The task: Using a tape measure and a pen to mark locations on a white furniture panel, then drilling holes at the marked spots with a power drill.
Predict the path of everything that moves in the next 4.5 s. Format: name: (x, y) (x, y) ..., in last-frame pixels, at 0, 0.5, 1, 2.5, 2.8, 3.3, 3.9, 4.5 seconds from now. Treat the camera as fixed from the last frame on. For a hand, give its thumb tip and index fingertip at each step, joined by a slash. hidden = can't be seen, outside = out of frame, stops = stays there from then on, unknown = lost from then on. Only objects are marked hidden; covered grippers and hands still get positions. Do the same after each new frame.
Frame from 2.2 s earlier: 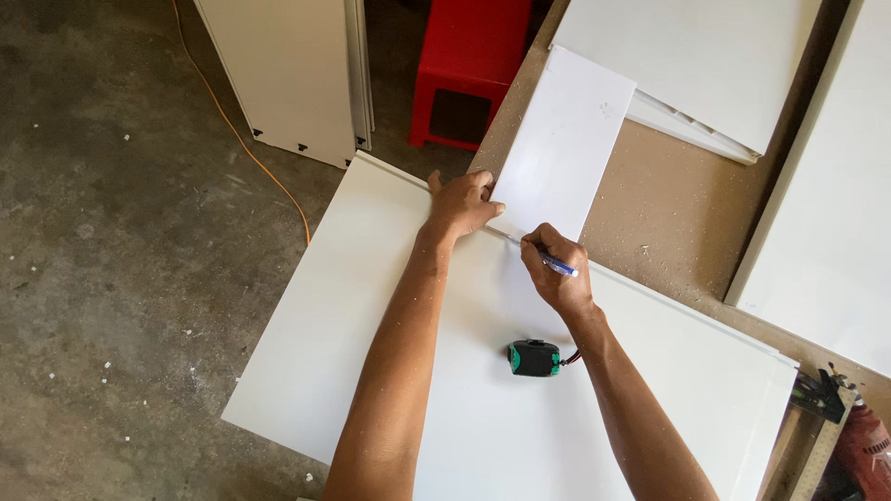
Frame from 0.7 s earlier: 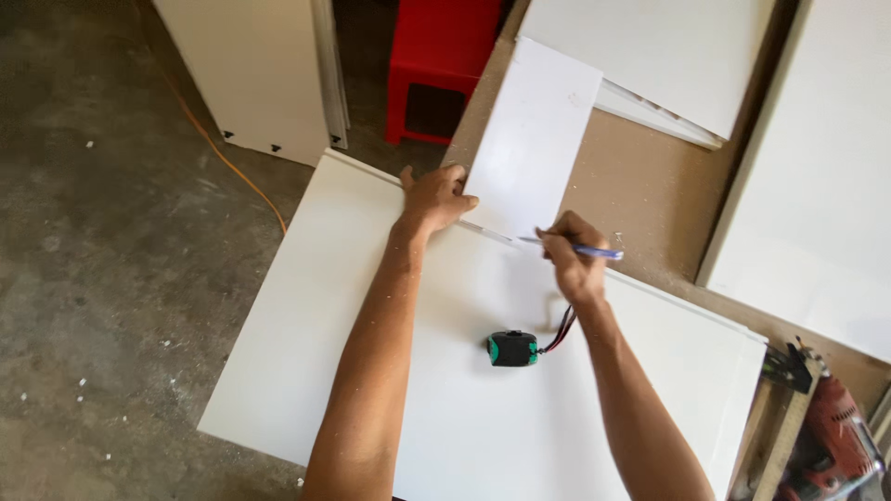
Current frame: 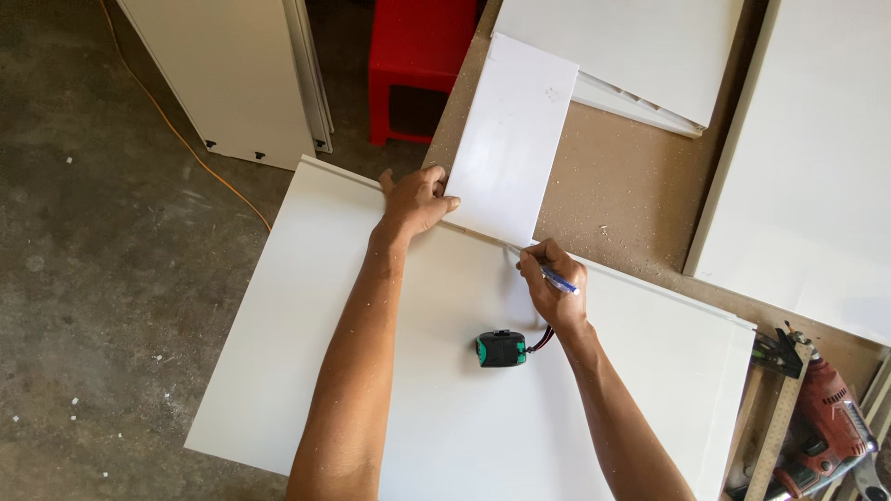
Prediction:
blue ballpoint pen: (554, 278) (548, 274) (560, 277) (639, 319) (698, 488) (671, 278) (666, 250) (666, 250)
small white rectangular panel: (511, 141) (512, 140) (512, 142) (509, 139) (519, 138) (563, 151) (578, 189) (562, 162)
left hand: (457, 210)/(450, 197) (458, 210)/(450, 196) (459, 209)/(451, 196) (458, 202)/(451, 189) (475, 192)/(466, 197) (515, 194)/(499, 177) (532, 139)/(523, 155) (575, 268)/(571, 246)
right hand: (526, 263)/(524, 266) (520, 259)/(517, 262) (536, 263)/(534, 267) (609, 290)/(611, 283) (679, 466)/(694, 444) (649, 328)/(653, 275) (759, 435)/(797, 413) outside

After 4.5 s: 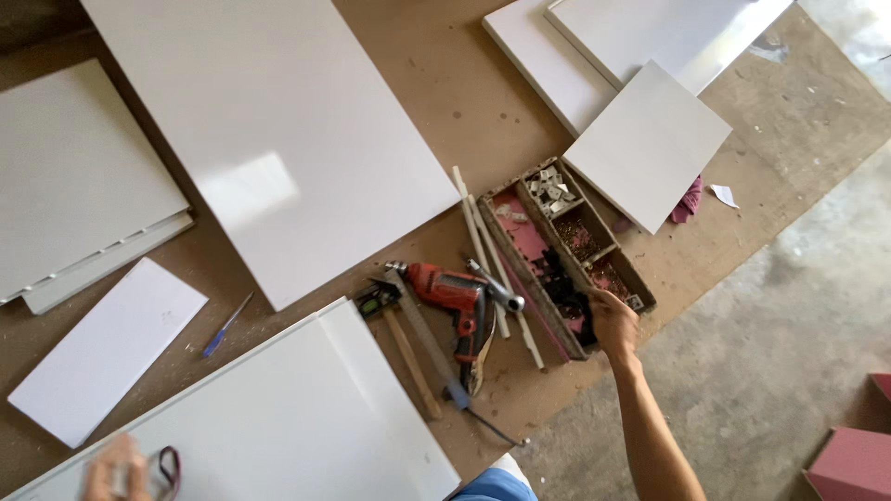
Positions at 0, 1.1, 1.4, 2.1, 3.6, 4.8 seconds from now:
silver and black utility knife: (497, 287) (497, 287) (497, 287) (500, 259) outside outside
small black plastic bracket: hidden hidden (463, 449) outside outside outside
left hand: (136, 447)/(124, 432) (511, 396)/(494, 365) (460, 449)/(461, 438) outside outside outside
right hand: (595, 307)/(591, 296) (512, 374)/(499, 356) (502, 312)/(494, 276) (499, 264)/(495, 257) outside outside

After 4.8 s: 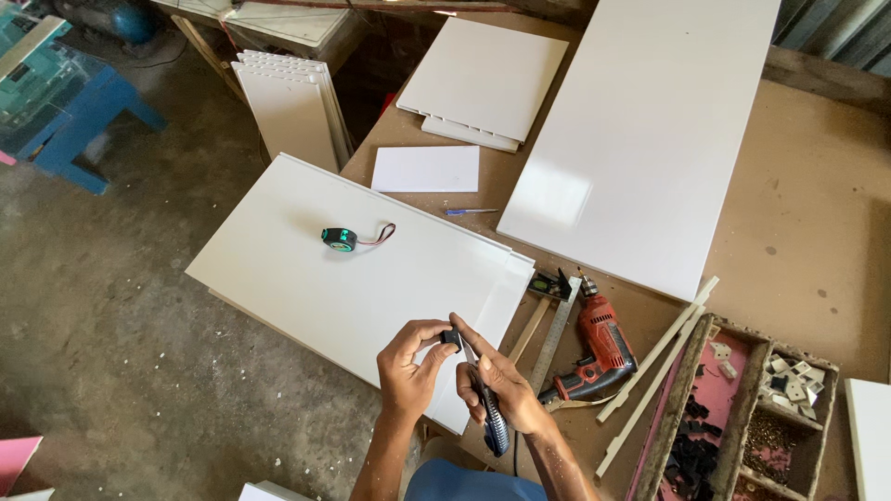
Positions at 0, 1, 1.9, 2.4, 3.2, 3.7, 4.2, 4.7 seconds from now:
silver and black utility knife: (484, 401) (485, 390) (475, 331) (503, 329) (528, 359) (528, 363) (508, 361) (508, 358)
small black plastic bracket: (450, 338) (453, 332) (461, 311) (485, 309) (483, 291) (473, 287) stops
left hand: (452, 346)/(451, 335) (454, 340)/(453, 329) (463, 322)/(465, 307) (488, 317)/(491, 305) (486, 305)/(477, 297) (475, 300)/(474, 292) (477, 304)/(477, 282) (466, 295)/(471, 283)
right hand: (484, 368)/(454, 323) (478, 364)/(456, 319) (479, 338)/(463, 301) (506, 322)/(484, 313) (509, 318)/(498, 306) (543, 319)/(488, 298) (510, 311)/(479, 279) (510, 317)/(481, 270)

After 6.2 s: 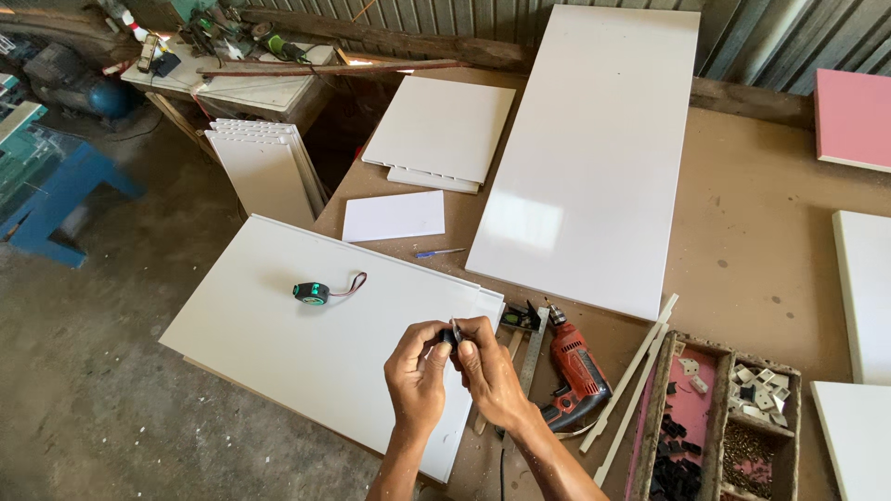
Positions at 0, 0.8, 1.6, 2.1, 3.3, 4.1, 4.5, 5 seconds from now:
silver and black utility knife: (461, 359) (567, 416) (617, 323) stops
small black plastic bracket: (447, 335) (407, 369) (482, 444) (492, 430) (371, 379) (383, 386) stops
left hand: (442, 347)/(451, 337) (411, 376)/(408, 377) (491, 458)/(494, 454) (501, 432)/(496, 427) (376, 389)/(374, 384) (383, 387)/(386, 390) stops
right hand: (464, 354)/(451, 341) (572, 410)/(593, 393) (625, 326)/(648, 300) outside/(806, 494) (778, 463)/(781, 456) (552, 303)/(549, 304) (536, 295)/(545, 303) (544, 297)/(547, 306)

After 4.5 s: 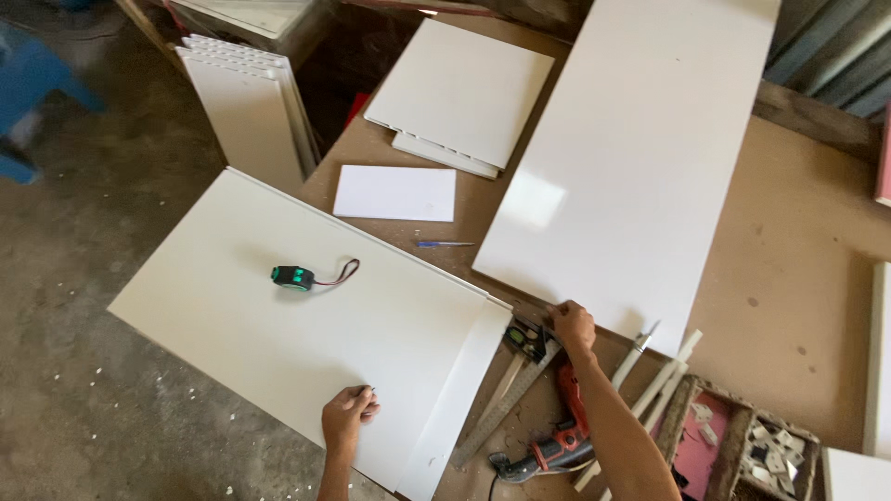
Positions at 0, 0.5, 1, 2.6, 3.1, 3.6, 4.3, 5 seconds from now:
small black plastic bracket: (369, 391) (368, 391) (368, 394) (342, 229) stops
red and black corded power drill: (572, 411) (572, 411) (572, 411) hidden hidden (377, 253) (285, 163) (292, 170)
left hand: (369, 396)/(373, 398) (370, 396)/(373, 396) (367, 396)/(367, 397) (341, 239)/(342, 233) (346, 239)/(348, 231) (340, 234)/(345, 227) (341, 237)/(344, 229) (349, 238)/(348, 227)
right hand: (546, 310)/(555, 318) (554, 313)/(555, 321) (620, 350)/(653, 355) unknown

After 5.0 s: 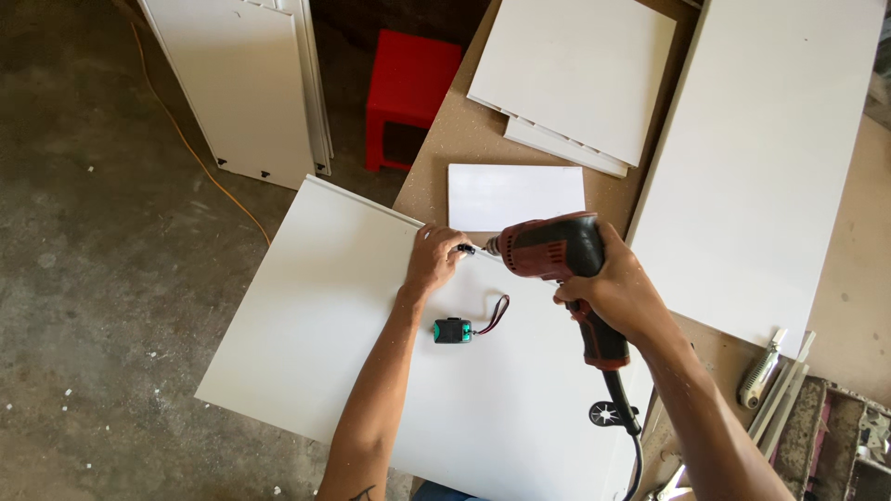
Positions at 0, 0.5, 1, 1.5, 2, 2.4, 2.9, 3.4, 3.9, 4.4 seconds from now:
red and black corded power drill: (557, 250) (551, 253) (514, 244) (506, 241) (498, 242) (496, 240) stops
right hand: (552, 310)/(569, 250) (547, 311)/(563, 250) (520, 303)/(536, 239) (516, 300)/(529, 235) (514, 289)/(519, 228) (512, 285)/(514, 227) (520, 295)/(508, 230) (519, 290)/(509, 230) (518, 281)/(507, 229) (516, 280)/(506, 230)

